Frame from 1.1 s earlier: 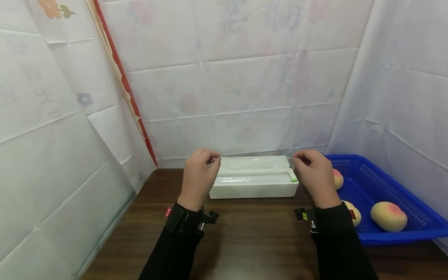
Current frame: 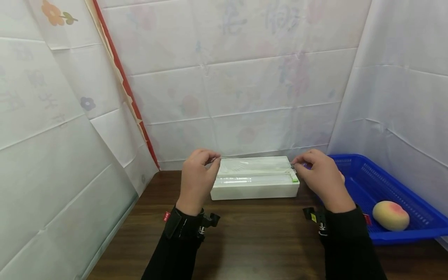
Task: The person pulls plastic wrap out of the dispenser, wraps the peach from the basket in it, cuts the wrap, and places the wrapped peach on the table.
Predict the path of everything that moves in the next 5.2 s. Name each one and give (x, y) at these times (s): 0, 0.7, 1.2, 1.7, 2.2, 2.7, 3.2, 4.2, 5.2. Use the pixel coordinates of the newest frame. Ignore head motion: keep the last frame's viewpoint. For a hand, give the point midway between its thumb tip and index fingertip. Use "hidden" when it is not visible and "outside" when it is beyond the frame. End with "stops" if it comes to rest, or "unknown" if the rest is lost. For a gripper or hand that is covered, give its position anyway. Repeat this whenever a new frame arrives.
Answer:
left hand: (213, 158) (213, 158) (212, 157) (211, 157) (210, 156) (210, 158) (210, 159) (207, 160) (203, 161)
right hand: (289, 165) (291, 159) (292, 155) (294, 155) (297, 153) (299, 153) (301, 154) (302, 164) (311, 159)

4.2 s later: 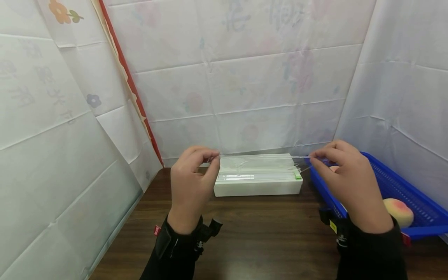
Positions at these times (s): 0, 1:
right hand: (306, 160) (314, 156)

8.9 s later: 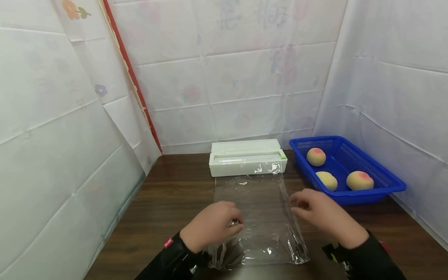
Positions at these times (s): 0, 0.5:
left hand: (236, 229) (245, 202)
right hand: (284, 210) (300, 176)

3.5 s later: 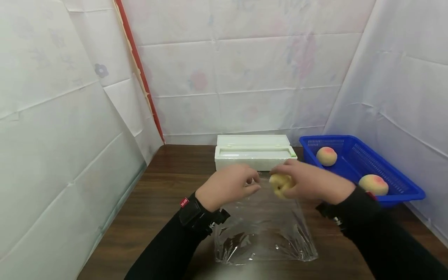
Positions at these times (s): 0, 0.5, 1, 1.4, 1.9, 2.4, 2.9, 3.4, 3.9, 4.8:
yellow-pink peach: (281, 185) (260, 227) (263, 241) (262, 238) (261, 242) (263, 229) (263, 234) (261, 239) (266, 243) (269, 242)
left hand: (253, 189) (252, 187) (253, 188) (253, 189) (253, 200) (245, 204) (247, 207) (247, 207) (245, 209) (222, 273)
right hand: (272, 185) (252, 228) (254, 245) (254, 243) (253, 247) (253, 242) (253, 246) (252, 242) (258, 247) (300, 267)

